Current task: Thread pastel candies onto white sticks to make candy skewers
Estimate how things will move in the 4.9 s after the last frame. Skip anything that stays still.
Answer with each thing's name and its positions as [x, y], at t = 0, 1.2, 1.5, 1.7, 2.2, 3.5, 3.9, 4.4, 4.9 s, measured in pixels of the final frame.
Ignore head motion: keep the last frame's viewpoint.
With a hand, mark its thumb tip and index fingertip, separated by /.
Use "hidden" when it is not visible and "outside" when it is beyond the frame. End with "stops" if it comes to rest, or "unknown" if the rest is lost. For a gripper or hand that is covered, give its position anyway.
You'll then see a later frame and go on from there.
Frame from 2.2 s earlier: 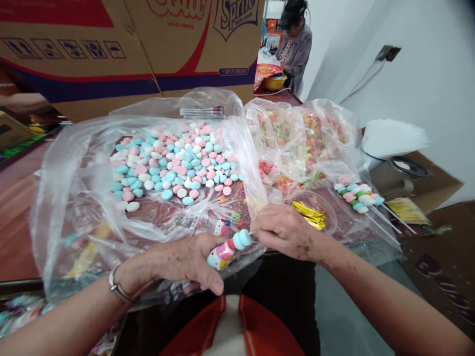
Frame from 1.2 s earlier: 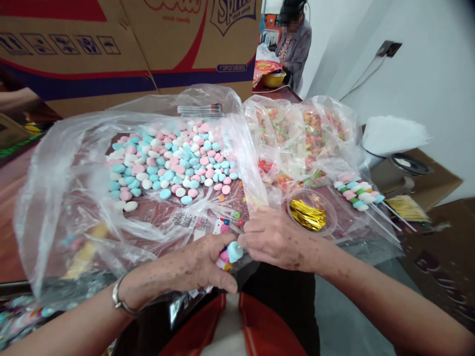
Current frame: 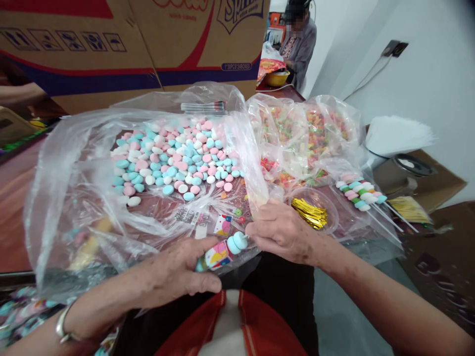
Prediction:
pastel candy skewer with blue end: [220, 254] [207, 268] [208, 259] [209, 243] [209, 228] [228, 206] [222, 209] stops
clear printed candy wrapper: [215, 257] [207, 269] [207, 261] [208, 245] [208, 231] [229, 207] [218, 215] [219, 220] [222, 218]
left hand: [222, 284]/[227, 263] [234, 222]/[228, 253] [227, 211]/[225, 235] [221, 192]/[224, 217] [212, 188]/[231, 217] [237, 210]/[241, 212] [242, 193]/[234, 200] [241, 196]/[234, 205] [243, 194]/[236, 200]
right hand: [250, 236]/[253, 243] [242, 224]/[239, 185] [228, 235]/[232, 195] [225, 213]/[231, 211] [227, 199]/[231, 180] [278, 194]/[275, 202] [309, 203]/[304, 205] [311, 199]/[308, 204] [304, 201]/[302, 201]

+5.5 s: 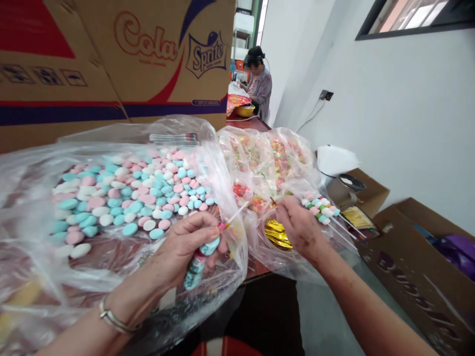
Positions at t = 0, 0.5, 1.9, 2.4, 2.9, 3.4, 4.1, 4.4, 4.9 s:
pastel candy skewer with blue end: [203, 254] [200, 252] [194, 236] [139, 220] hidden hidden hidden hidden hidden
clear printed candy wrapper: [199, 261] [197, 259] [194, 240] [140, 224] hidden hidden hidden hidden hidden
gold twist tie: [275, 203] [212, 221] [193, 255] [144, 254] hidden hidden hidden hidden hidden
clear printed candy wrapper: hidden hidden hidden hidden [176, 253] [185, 245] [212, 246] [219, 235] [220, 237]
left hand: [222, 230]/[215, 238] [216, 223]/[210, 227] [192, 215]/[203, 233] [156, 210]/[157, 213] unknown
right hand: [275, 210]/[271, 215] [220, 225]/[220, 237] [203, 210]/[201, 219] [156, 243]/[154, 255] [193, 264]/[192, 256] [202, 239]/[200, 249] [226, 225]/[234, 240] [267, 214]/[265, 225] [336, 217]/[335, 220]

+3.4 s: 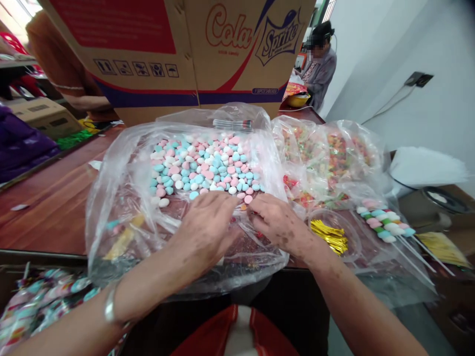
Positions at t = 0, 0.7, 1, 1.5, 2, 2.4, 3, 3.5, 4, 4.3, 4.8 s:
clear printed candy wrapper: [242, 215] [263, 222] [267, 215] [268, 218] [270, 222] [259, 223] [257, 218] [256, 218] stops
pastel candy skewer with pink tip: hidden hidden hidden [380, 221] [380, 210] [325, 212] [317, 218] [306, 219] [310, 219] [300, 221] [303, 217]
left hand: [237, 228]/[242, 212] [264, 213]/[260, 223] [261, 214]/[260, 221] [262, 219]/[262, 224] [261, 220]/[260, 229] [254, 220]/[258, 227] [249, 217]/[252, 223] [254, 215]/[257, 222] [245, 216]/[248, 219] [248, 214]/[246, 221] [245, 218]/[245, 224]
right hand: [255, 214]/[251, 222] [282, 207]/[284, 223] [323, 207]/[317, 218] [407, 234]/[404, 237] [429, 242]/[415, 234] [376, 231]/[363, 222] [371, 235]/[354, 226] [361, 234]/[343, 229] [362, 235]/[347, 229] [349, 236]/[337, 233] [350, 233]/[340, 230]

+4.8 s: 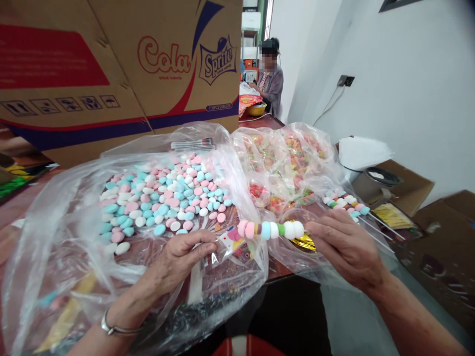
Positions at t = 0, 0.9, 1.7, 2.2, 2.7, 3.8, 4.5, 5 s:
clear printed candy wrapper: [224, 244] [213, 239] [213, 238] [213, 245] [213, 260] [211, 273] [196, 290] [199, 272]
pastel candy skewer with pink tip: [270, 229] [264, 226] [263, 227] [253, 231] [254, 248] [251, 260] [240, 267] [229, 256]
left hand: [215, 245]/[217, 251] [210, 249]/[219, 244] [207, 243]/[209, 246] [210, 250]/[213, 252] [215, 259]/[213, 264] [221, 275]/[228, 269] [239, 298]/[241, 276] [234, 270]/[250, 259]
right hand: [312, 234]/[303, 234] [306, 232]/[296, 231] [307, 231]/[297, 229] [296, 230]/[285, 228] [294, 235]/[282, 233] [287, 242]/[280, 244] [275, 259]/[280, 268] [265, 264]/[263, 279]

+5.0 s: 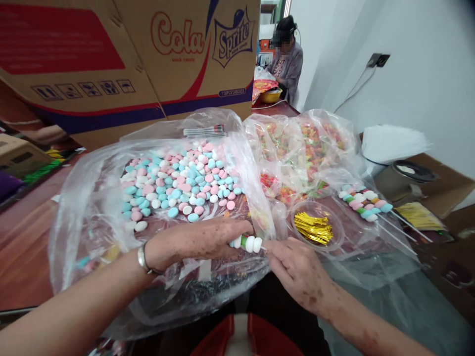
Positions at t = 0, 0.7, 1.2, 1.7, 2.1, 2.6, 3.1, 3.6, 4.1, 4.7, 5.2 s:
clear printed candy wrapper: [208, 252] [184, 253] [166, 245] [172, 224] [183, 209] [196, 209] [185, 214] [196, 215] [198, 222] [219, 231] [237, 227]
pastel candy skewer with pink tip: [237, 240] [227, 244] [218, 254] [212, 249] [218, 238] [223, 234] [218, 233] [216, 241] [212, 263] [226, 282] [221, 283]
left hand: [241, 254]/[257, 245] [192, 262]/[193, 282] [181, 245]/[190, 249] [196, 221]/[196, 222] [199, 206]/[215, 211] [224, 217]/[235, 225] [188, 211]/[220, 212] [210, 222]/[221, 230] [216, 240]/[223, 255] [233, 260]/[244, 279] [214, 250]/[227, 247]
right hand: [272, 251]/[269, 265] [256, 259]/[258, 275] [252, 266]/[246, 276] [247, 268]/[240, 279] [243, 268]/[236, 276] [239, 264]/[237, 278] [241, 261]/[234, 272] [235, 278]/[230, 284] [239, 261]/[249, 280] [231, 236]/[236, 248] [232, 254]/[238, 267]

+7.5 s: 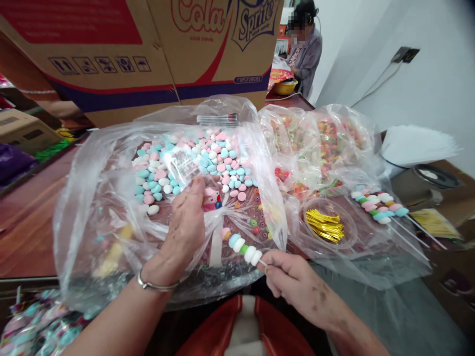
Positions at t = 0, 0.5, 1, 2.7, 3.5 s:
clear printed candy wrapper: hidden [216, 185] [222, 197] [236, 205] [203, 180]
pastel candy skewer with pink tip: [240, 245] [260, 233] [257, 231] [267, 219] [238, 232]
right hand: [265, 269]/[265, 282] [283, 256]/[284, 272] [279, 256]/[281, 271] [282, 247]/[277, 255] [256, 256]/[255, 272]

